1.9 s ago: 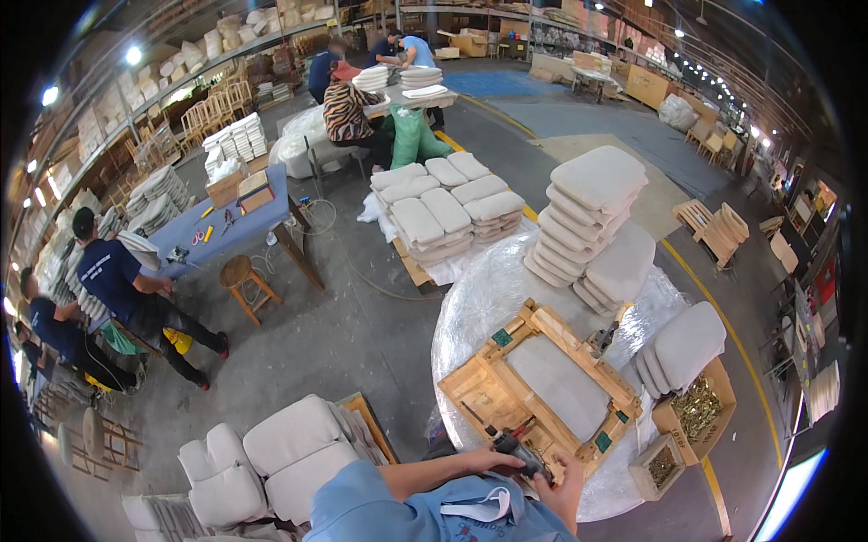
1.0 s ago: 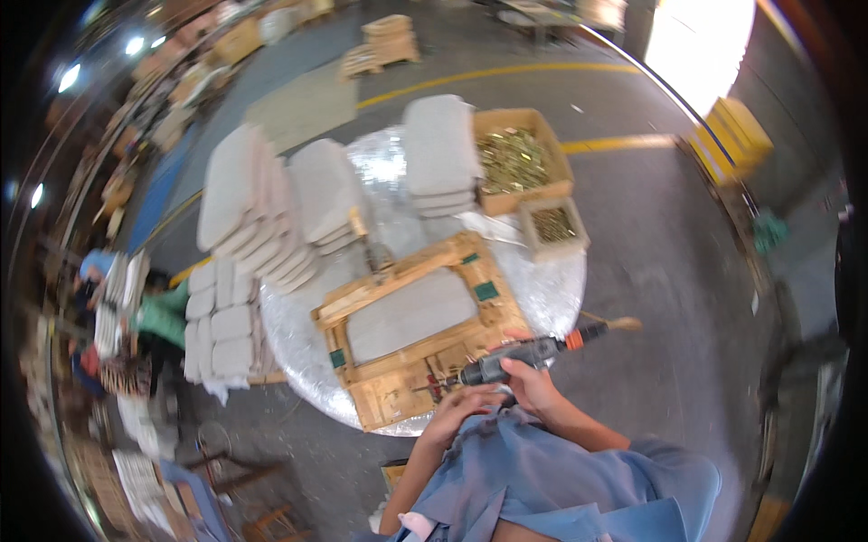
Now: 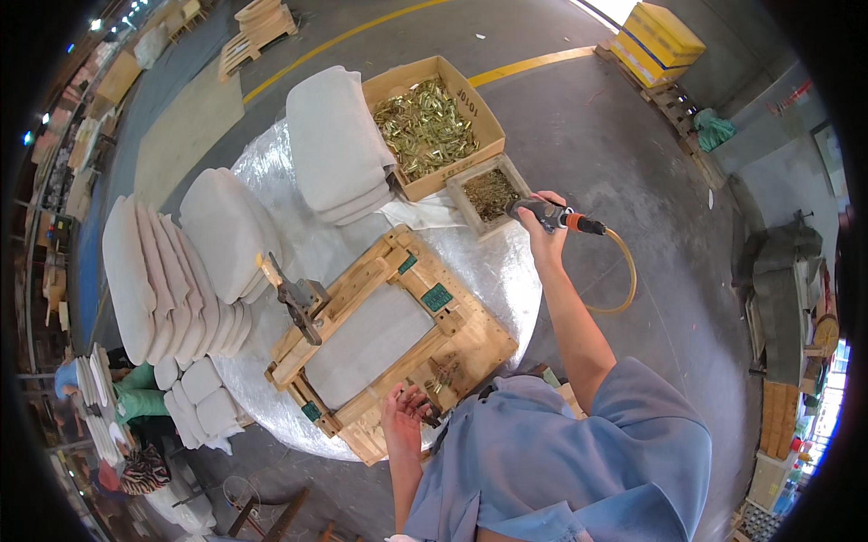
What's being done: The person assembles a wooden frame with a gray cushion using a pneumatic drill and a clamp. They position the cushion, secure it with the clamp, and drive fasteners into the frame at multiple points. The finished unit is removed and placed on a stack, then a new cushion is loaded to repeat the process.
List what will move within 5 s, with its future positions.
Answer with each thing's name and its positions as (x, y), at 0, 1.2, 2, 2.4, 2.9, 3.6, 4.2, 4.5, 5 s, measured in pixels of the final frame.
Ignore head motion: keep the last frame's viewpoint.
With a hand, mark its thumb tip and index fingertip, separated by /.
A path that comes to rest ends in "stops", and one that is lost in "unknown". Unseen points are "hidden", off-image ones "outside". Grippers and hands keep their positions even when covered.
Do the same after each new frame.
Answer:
gray pneumatic drill: (549, 214) (536, 362) (544, 393) (547, 396) (553, 397) (546, 416) (535, 354) (505, 311) (461, 284)
left hand: (386, 398)/(399, 384) (377, 378)/(396, 378) (395, 411)/(429, 388) (418, 409)/(433, 400) (425, 403)/(434, 395) (431, 383)/(440, 377) (421, 339)/(426, 338) (412, 308)/(404, 289) (417, 303)/(408, 283)
right hand: (522, 209)/(541, 194) (524, 372)/(522, 334) (527, 403)/(530, 366) (535, 407)/(537, 370) (537, 408)/(542, 372) (516, 429)/(531, 403) (504, 362)/(520, 331) (472, 321)/(485, 287) (435, 297)/(441, 264)

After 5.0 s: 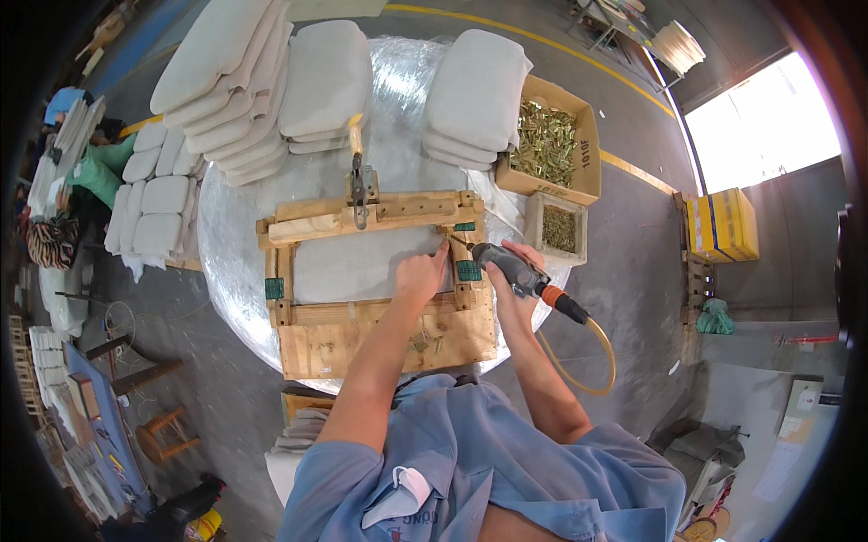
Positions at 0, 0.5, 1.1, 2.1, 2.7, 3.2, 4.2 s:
gray pneumatic drill: (519, 272) (516, 262) (485, 197) (491, 214) (483, 367) (506, 387) (505, 401)
left hand: (440, 265)/(444, 243) (443, 264)/(446, 246) (443, 263)/(446, 246) (414, 254)/(416, 247) (353, 320)/(379, 308) (370, 334)/(388, 328) (380, 362)/(384, 360)
right hand: (490, 267)/(516, 245) (483, 258)/(505, 237) (458, 218)/(475, 189) (460, 225)/(475, 198) (445, 375)/(464, 337) (469, 394)/(492, 356) (477, 408)/(500, 369)

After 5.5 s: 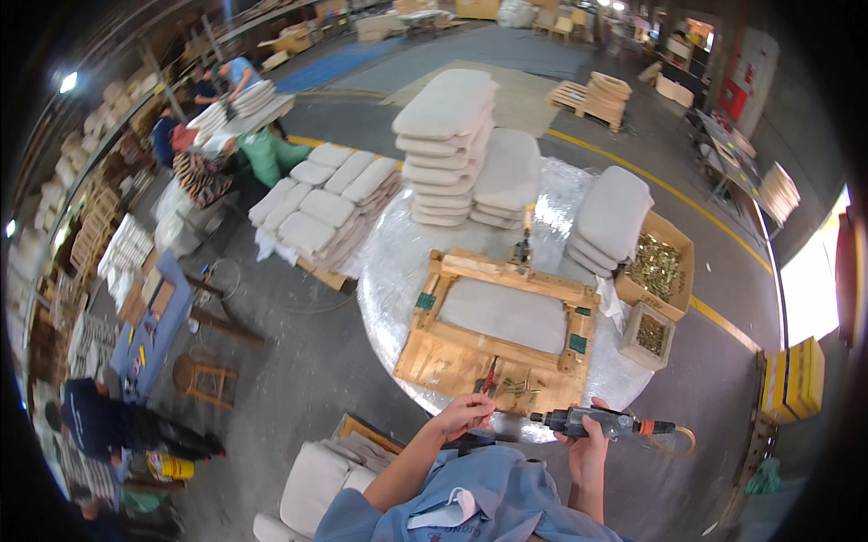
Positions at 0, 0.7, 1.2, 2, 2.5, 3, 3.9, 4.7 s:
gray pneumatic drill: (599, 423) (646, 342) (620, 315) (620, 321) (566, 359) (534, 347) (544, 361) (548, 301)
left hand: (492, 406)/(497, 408) (487, 301)/(486, 312) (487, 304)/(486, 314) (487, 303)/(492, 315) (460, 300)/(493, 315) (449, 295)/(478, 308) (477, 325)/(483, 329) (446, 293)/(447, 293)
right hand: (588, 419)/(597, 399) (616, 331)/(637, 315) (593, 312)/(610, 296) (594, 320)/(615, 306) (540, 351)/(568, 334) (508, 340)/(537, 323) (529, 350)/(558, 341) (524, 299)/(549, 285)

